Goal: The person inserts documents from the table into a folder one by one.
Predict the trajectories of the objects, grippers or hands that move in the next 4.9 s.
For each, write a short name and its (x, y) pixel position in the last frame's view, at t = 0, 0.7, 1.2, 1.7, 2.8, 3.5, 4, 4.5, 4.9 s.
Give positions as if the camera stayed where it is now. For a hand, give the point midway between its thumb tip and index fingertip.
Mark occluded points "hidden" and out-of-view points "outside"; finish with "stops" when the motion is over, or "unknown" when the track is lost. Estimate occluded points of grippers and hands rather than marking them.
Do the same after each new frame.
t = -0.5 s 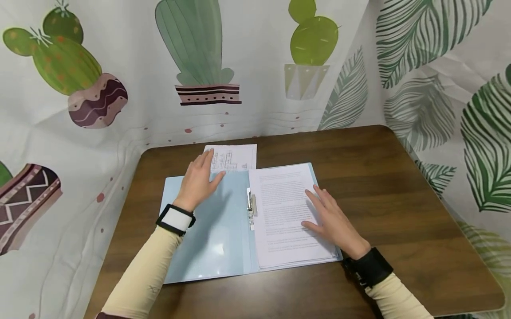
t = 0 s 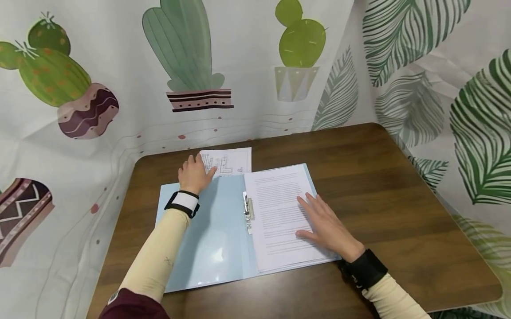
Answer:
white sheet with technical drawing: (226, 164) (226, 164) (227, 164) (227, 165) (225, 164) (223, 164) (224, 162) (224, 158) (220, 154)
left hand: (203, 161) (203, 165) (204, 162) (206, 163) (204, 162) (193, 161) (195, 155) (195, 144) (191, 134)

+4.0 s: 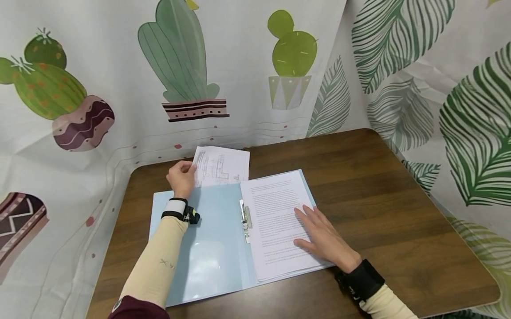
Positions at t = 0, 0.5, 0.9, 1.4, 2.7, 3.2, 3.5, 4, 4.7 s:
white sheet with technical drawing: (220, 169) (220, 166) (216, 162) (209, 151) (239, 160) (263, 188) (269, 197) (273, 204) (284, 204)
left hand: (191, 163) (191, 153) (187, 143) (174, 132) (196, 142) (219, 163) (227, 172) (231, 178) (224, 185)

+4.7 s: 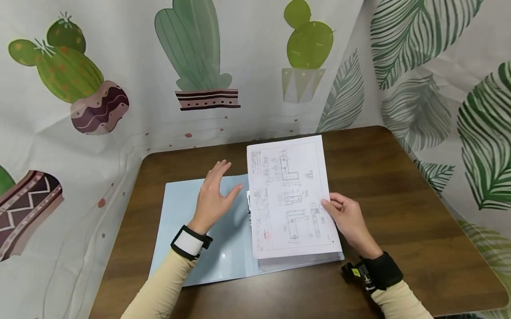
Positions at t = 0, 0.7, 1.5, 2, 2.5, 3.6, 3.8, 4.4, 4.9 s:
white sheet with technical drawing: (291, 198) (298, 204) (301, 207) (299, 208) (294, 211) (290, 215) stops
left hand: (233, 175) (232, 196) (229, 203) unknown

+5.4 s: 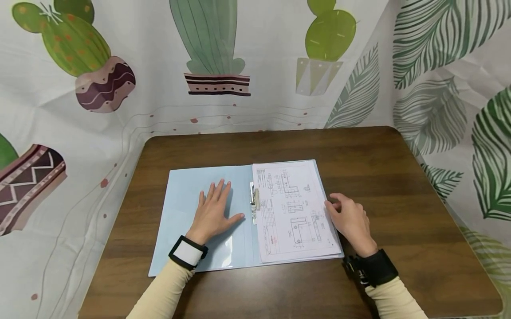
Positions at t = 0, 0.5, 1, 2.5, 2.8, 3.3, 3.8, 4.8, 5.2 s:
right hand: (325, 199) (307, 191) (292, 202) (291, 210) (291, 210) unknown

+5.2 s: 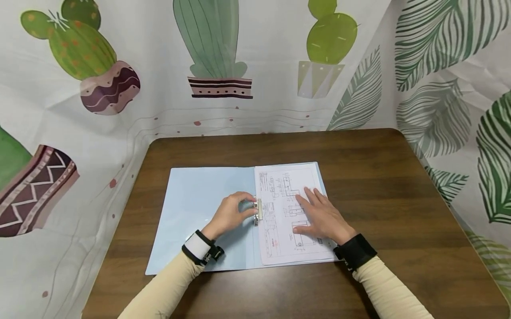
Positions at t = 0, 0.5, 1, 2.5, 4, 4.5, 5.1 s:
left hand: (253, 207) (254, 206) (254, 208) (248, 207) (158, 207) (189, 179) unknown

